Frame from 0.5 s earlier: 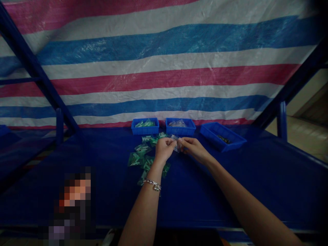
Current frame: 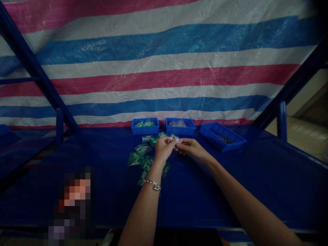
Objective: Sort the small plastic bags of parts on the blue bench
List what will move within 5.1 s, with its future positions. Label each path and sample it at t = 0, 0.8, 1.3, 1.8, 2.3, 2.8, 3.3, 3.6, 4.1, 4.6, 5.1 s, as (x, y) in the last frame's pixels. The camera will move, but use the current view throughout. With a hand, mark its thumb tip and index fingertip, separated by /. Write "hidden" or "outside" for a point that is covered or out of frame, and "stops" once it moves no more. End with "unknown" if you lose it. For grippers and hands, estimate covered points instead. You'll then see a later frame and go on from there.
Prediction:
right hand: (177, 145)/(177, 147) (178, 145)/(180, 145) (179, 142)/(177, 139) (180, 143)/(177, 139) (184, 136)/(181, 133) (178, 142)/(179, 146) (179, 142)/(180, 145) (180, 141)/(182, 144) (180, 141)/(180, 143) (179, 140)/(178, 143) (180, 141)/(180, 139)

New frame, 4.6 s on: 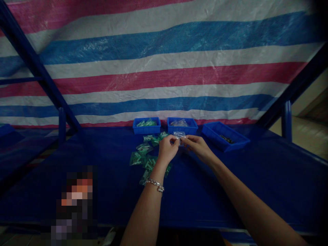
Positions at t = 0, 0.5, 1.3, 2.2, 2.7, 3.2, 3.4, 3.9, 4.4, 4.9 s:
small clear plastic bag of parts: (180, 138) (181, 138) (180, 139) (178, 140) (179, 141) (181, 126) (181, 122) stops
left hand: (178, 140)/(180, 142) (179, 140)/(179, 142) (173, 136)/(178, 147) (174, 139)/(178, 142) (175, 139)/(176, 142) (170, 138)/(171, 139) (169, 138)/(171, 140) (158, 132)/(161, 132) (161, 133)/(164, 134) (162, 133)/(165, 134)
right hand: (182, 139)/(181, 142) (183, 140)/(182, 139) (183, 140)/(183, 138) (182, 142)/(180, 137) (182, 139)/(181, 142) (184, 128)/(184, 130) (185, 117)/(182, 119) (170, 156)/(171, 157) (167, 166)/(172, 165) (162, 169)/(169, 162)

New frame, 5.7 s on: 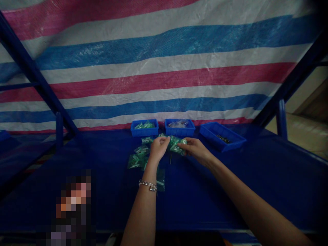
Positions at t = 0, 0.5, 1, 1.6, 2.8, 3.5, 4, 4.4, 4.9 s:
small green plastic bag of parts: (177, 146) (178, 142) stops
left hand: (170, 137)/(169, 140) (177, 142)/(177, 146) (176, 141)/(176, 144) (176, 142)/(174, 144) (176, 139)/(174, 145) (176, 140)/(174, 146) (177, 141)/(174, 148) (178, 141)/(175, 147) (177, 141)/(175, 144)

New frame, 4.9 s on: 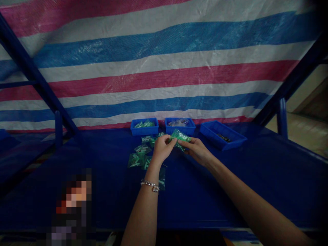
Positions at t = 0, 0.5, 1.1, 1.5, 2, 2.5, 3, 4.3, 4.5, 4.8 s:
left hand: (177, 139)/(176, 143) (178, 141)/(176, 146) (180, 142)/(179, 145) (176, 140)/(176, 142) (177, 140)/(176, 142) (170, 133)/(175, 148) (170, 132)/(176, 145) (180, 139)/(179, 142) stops

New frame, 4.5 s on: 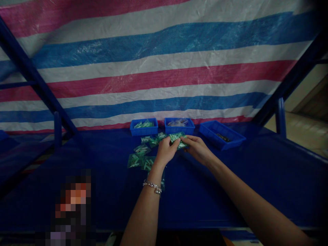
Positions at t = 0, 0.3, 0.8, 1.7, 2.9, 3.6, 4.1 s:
left hand: (180, 140)/(179, 142) (181, 139)/(180, 144) (181, 140)/(180, 144) (181, 139)/(179, 144) (174, 135)/(174, 141) (175, 136)/(174, 138) (175, 138)/(175, 140)
right hand: (181, 138)/(179, 141) (182, 138)/(180, 140) (183, 139)/(183, 140) (182, 140)/(180, 141) (179, 146)/(174, 141) (183, 136)/(179, 135) (179, 142)/(180, 140)

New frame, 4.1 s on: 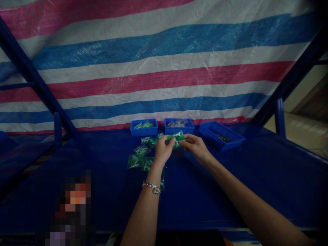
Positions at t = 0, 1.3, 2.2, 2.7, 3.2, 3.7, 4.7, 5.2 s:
left hand: (175, 139)/(175, 141) (175, 137)/(174, 140) (174, 137)/(174, 140) (173, 138)/(173, 141) (173, 138)/(173, 142) (174, 137)/(169, 144) (176, 138)/(174, 145) (174, 140)/(172, 147)

